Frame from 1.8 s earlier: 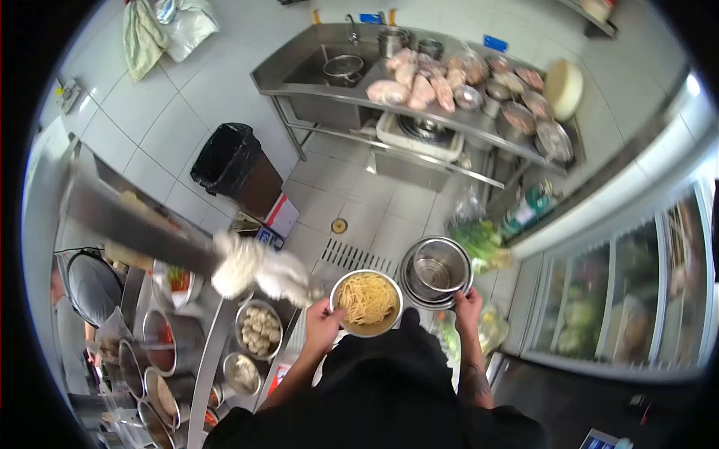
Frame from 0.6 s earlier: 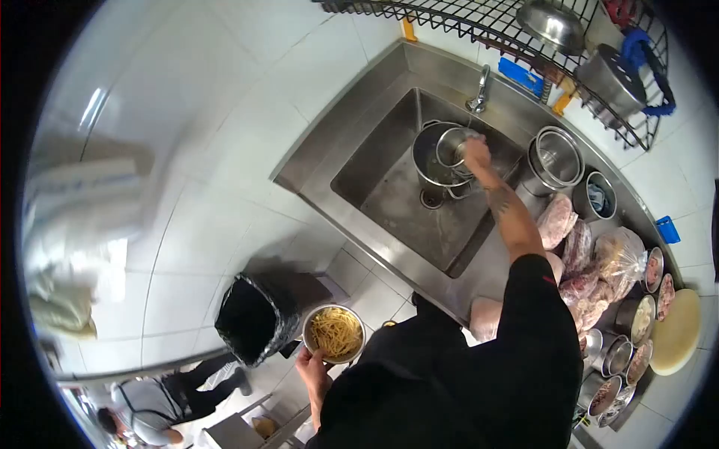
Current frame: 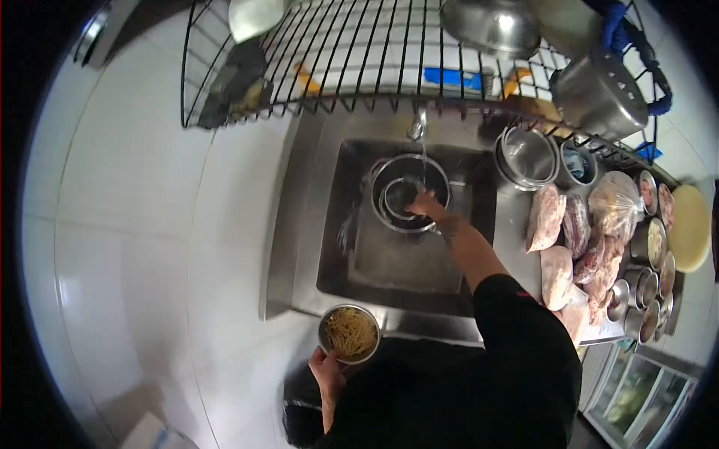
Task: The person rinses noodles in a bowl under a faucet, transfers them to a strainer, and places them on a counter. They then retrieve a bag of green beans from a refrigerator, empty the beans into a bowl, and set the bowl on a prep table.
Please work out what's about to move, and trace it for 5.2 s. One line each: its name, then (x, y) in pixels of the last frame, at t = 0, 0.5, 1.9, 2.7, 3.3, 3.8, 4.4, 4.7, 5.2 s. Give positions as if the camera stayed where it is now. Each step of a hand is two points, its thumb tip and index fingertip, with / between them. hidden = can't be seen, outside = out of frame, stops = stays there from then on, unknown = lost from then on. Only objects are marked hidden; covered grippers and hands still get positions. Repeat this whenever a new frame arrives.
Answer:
steel bowl of yellow noodles: (349, 333) (304, 295) (425, 161) (436, 175) (422, 155) (411, 158) (431, 175) stops
small empty steel pot: (403, 199) (399, 185) stops
left hand: (336, 349)/(334, 339) (293, 305)/(292, 298) (391, 154)/(391, 160) (436, 147)/(438, 149) (433, 165)/(431, 143) (430, 168)/(422, 156) (436, 170)/(438, 167) (432, 157)/(434, 158) (426, 159)/(428, 160)
right hand: (413, 201)/(420, 197) (414, 128)/(404, 126) (440, 163)/(437, 159) (441, 187)/(441, 175) (436, 160)/(446, 143) (393, 169)/(387, 142) (442, 175)/(443, 174) (444, 179)/(443, 179) (443, 184)/(445, 181)

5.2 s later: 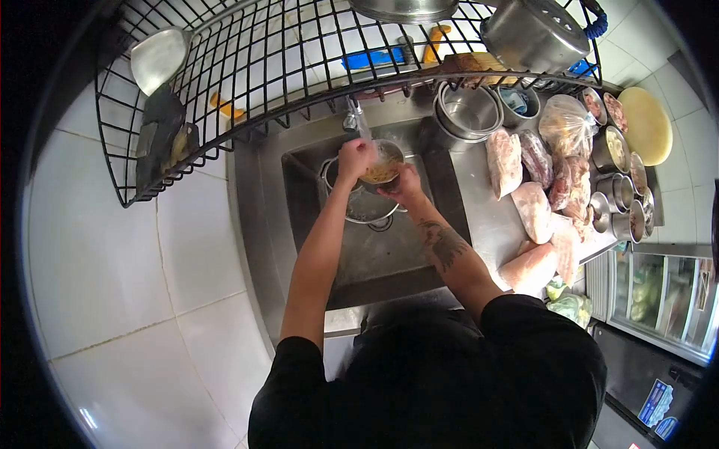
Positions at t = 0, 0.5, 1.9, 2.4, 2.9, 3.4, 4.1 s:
steel bowl of yellow noodles: (381, 163) (391, 163) (541, 311) (572, 380) (578, 431) (587, 409) (539, 324)
left hand: (370, 146)/(372, 145) (328, 168)/(331, 167) (346, 128)/(341, 125) (543, 336)/(543, 325) (557, 381)/(558, 373) (558, 364)/(558, 357) (365, 206)/(363, 195)
right hand: (395, 163)/(396, 160) (404, 170)/(411, 164) (531, 312)/(536, 302) (553, 358)/(555, 347) (556, 425)/(568, 419) (546, 396)/(554, 396) (516, 333)/(525, 333)

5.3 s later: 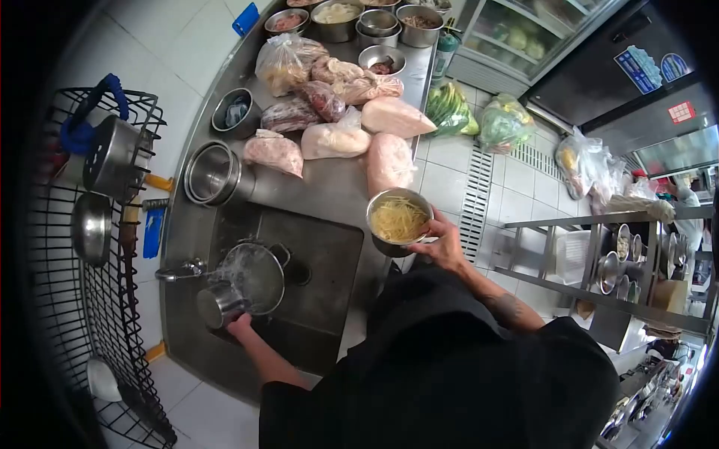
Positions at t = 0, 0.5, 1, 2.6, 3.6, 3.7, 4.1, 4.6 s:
steel bowl of yellow noodles: (400, 220) (445, 134) (420, 62) (424, 54) stops
glass refrigerator door: (519, 31) (519, 31) (519, 31) outside outside outside (623, 4) (627, 12)
left hand: (225, 310)/(226, 307) (245, 322)/(239, 329) (269, 262)/(274, 259) outside outside outside unknown
right hand: (410, 244)/(419, 229) (445, 168)/(454, 159) (429, 72)/(434, 67) outside (605, 19)/(623, 24) (611, 26)/(629, 31) (623, 44)/(636, 47) (628, 49)/(638, 53)

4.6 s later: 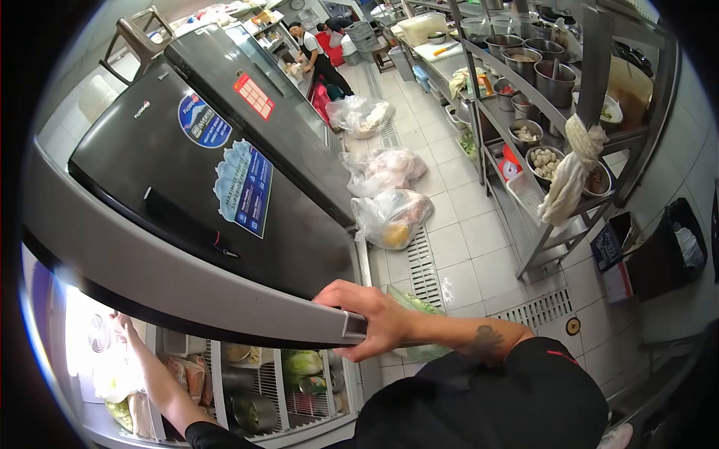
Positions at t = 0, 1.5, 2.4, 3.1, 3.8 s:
glass refrigerator door: (174, 283) (261, 411) stops
clear plastic bag with a bowl of green beans: (116, 370) outside outside outside outside
left hand: (114, 301)/(109, 310) outside outside outside unknown
right hand: (343, 345)/(318, 306) outside (566, 433)/(554, 433) (599, 448)/(595, 447) outside

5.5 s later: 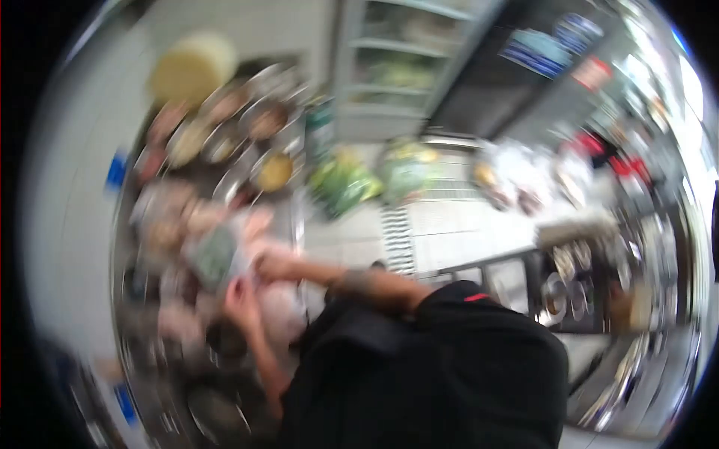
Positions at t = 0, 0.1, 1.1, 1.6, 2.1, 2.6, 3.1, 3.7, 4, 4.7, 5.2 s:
clear plastic bag with a bowl of green beans: (218, 254) (222, 253) (222, 251) (221, 255) (219, 255) (222, 248) (218, 254) (216, 250) (215, 250) (217, 251) (234, 247)
left hand: (244, 281)/(240, 277) (243, 279)/(239, 275) (248, 275)/(245, 267) (235, 278)/(236, 272) (242, 269)/(242, 264) (250, 264)/(250, 263) (249, 263)/(251, 261) (237, 269)/(238, 267) (240, 264)/(238, 262) (247, 276)/(248, 277) (232, 263)/(231, 257)
right hand: (263, 268)/(261, 265) (261, 273)/(257, 271) (264, 276)/(255, 273) (245, 272)/(244, 272) (253, 275)/(250, 267) (246, 269)/(249, 271) (246, 276)/(256, 281) (245, 274)/(250, 276) (257, 281)/(262, 281) (280, 265)/(283, 262) (282, 259)/(273, 248)

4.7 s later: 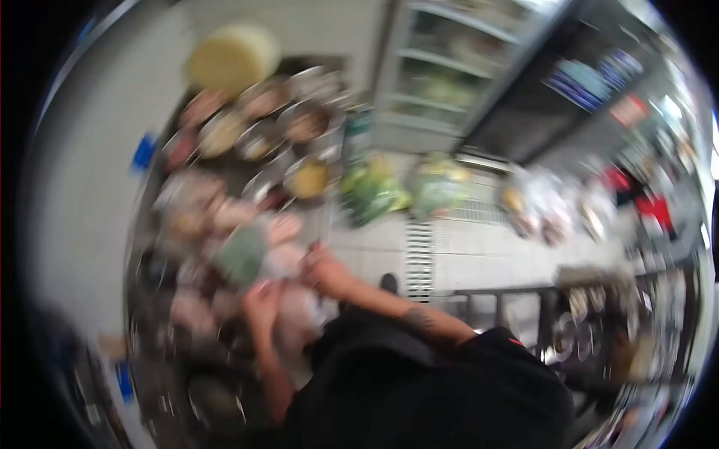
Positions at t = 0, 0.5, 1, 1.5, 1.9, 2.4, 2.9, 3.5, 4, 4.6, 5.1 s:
clear plastic bag with a bowl of green beans: (245, 254) (264, 255) (258, 256) (265, 249) (258, 250) (262, 251) (262, 253) (253, 269) (242, 265) (256, 276) (290, 322)
left hand: (272, 282)/(272, 282) (259, 268)/(258, 261) (235, 260)/(236, 254) (264, 267)/(262, 248) (251, 257)/(251, 256) (245, 254)/(246, 252) (271, 268)/(266, 269) (241, 275)/(232, 273) (288, 277)/(278, 275) (214, 275)/(222, 270) (249, 326)/(265, 312)
right hand: (307, 276)/(310, 274) (312, 275)/(305, 263) (281, 258)/(284, 267) (288, 253)/(286, 257) (274, 263)/(280, 256) (284, 265)/(286, 254) (285, 282)/(282, 270) (293, 286)/(287, 262) (265, 272)/(263, 261) (279, 268)/(285, 267) (306, 305)/(298, 284)

